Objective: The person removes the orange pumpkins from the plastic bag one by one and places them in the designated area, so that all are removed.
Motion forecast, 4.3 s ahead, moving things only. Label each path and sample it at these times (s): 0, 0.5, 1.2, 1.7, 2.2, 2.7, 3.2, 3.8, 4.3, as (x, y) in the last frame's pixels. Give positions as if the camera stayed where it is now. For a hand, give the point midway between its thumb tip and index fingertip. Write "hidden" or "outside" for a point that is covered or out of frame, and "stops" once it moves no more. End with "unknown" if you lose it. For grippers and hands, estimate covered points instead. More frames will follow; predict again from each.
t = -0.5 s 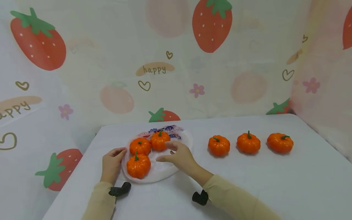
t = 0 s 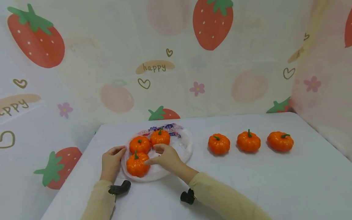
small orange pumpkin: (138, 164) (138, 164) (138, 164) (141, 164) (153, 159) (173, 157) (192, 163) (213, 167) (225, 170)
right hand: (149, 151) (143, 155) (141, 157) (144, 157) (156, 153) (174, 151) (192, 156) (213, 161) (224, 163)

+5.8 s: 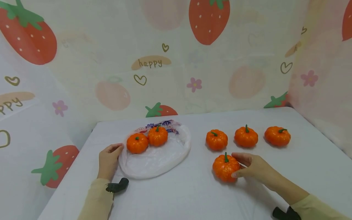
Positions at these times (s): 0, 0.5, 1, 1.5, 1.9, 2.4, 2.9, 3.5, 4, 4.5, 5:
small orange pumpkin: (157, 136) (157, 136) (157, 136) (157, 136) (157, 136) (157, 136) (157, 136) (157, 136) (157, 135) (159, 128) (162, 120)
right hand: (225, 160) (221, 145) (184, 145) (164, 140) (163, 133) (161, 130) (159, 130) (157, 130) (157, 130) (159, 123) (162, 116)

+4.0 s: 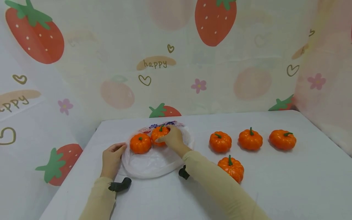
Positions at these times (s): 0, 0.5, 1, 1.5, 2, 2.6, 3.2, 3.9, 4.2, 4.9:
small orange pumpkin: (161, 136) (162, 128) (166, 120) (183, 123) (200, 127) (220, 126) (250, 137) (268, 160) (268, 165) (266, 166)
right hand: (161, 130) (163, 124) (166, 116) (181, 119) (198, 122) (218, 122) (246, 131) (264, 152) (264, 155) (261, 157)

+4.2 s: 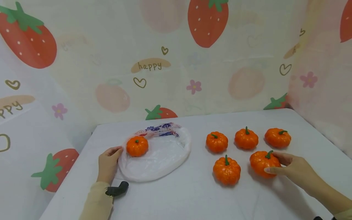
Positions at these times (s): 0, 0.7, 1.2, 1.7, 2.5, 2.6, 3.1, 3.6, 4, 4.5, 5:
right hand: (260, 154) (258, 156) (259, 156) (264, 146) (230, 128) (223, 129) (188, 135) (162, 139) (153, 137) (146, 140) (142, 141)

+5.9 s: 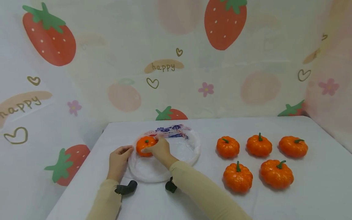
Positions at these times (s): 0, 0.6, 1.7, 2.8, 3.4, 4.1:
small orange pumpkin: (147, 146) (148, 147) (156, 152) (176, 150) (193, 151) (212, 151)
right hand: (149, 140) (151, 141) (159, 146) (178, 144) (194, 144) (213, 145)

